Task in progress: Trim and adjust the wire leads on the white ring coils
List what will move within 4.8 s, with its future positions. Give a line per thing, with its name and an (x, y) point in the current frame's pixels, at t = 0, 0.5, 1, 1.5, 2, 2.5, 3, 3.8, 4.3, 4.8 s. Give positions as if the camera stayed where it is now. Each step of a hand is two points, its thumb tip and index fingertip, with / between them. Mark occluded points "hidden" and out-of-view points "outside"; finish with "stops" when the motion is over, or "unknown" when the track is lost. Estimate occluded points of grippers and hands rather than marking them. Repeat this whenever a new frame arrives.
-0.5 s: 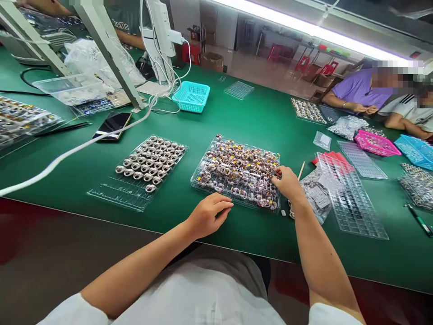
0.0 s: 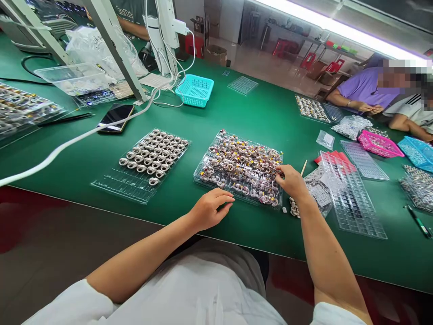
white ring coil with wire leads: (276, 174) (259, 200) (241, 231) (240, 230) (242, 226) stops
dark metal tweezers: (280, 173) (268, 194) (252, 232) (254, 231) (257, 228) (255, 230) (254, 229) (255, 235) stops
left hand: (230, 204)/(236, 202) (233, 208)/(238, 197) (240, 236)/(242, 228) (241, 227)/(241, 224) (243, 225)/(240, 221) (240, 228)/(242, 224) stops
right hand: (278, 175)/(275, 171) (263, 202)/(263, 197) (242, 235)/(244, 230) (246, 234)/(244, 226) (246, 229)/(245, 223) (246, 231)/(244, 223) (243, 230)/(242, 224) (242, 231)/(242, 227) stops

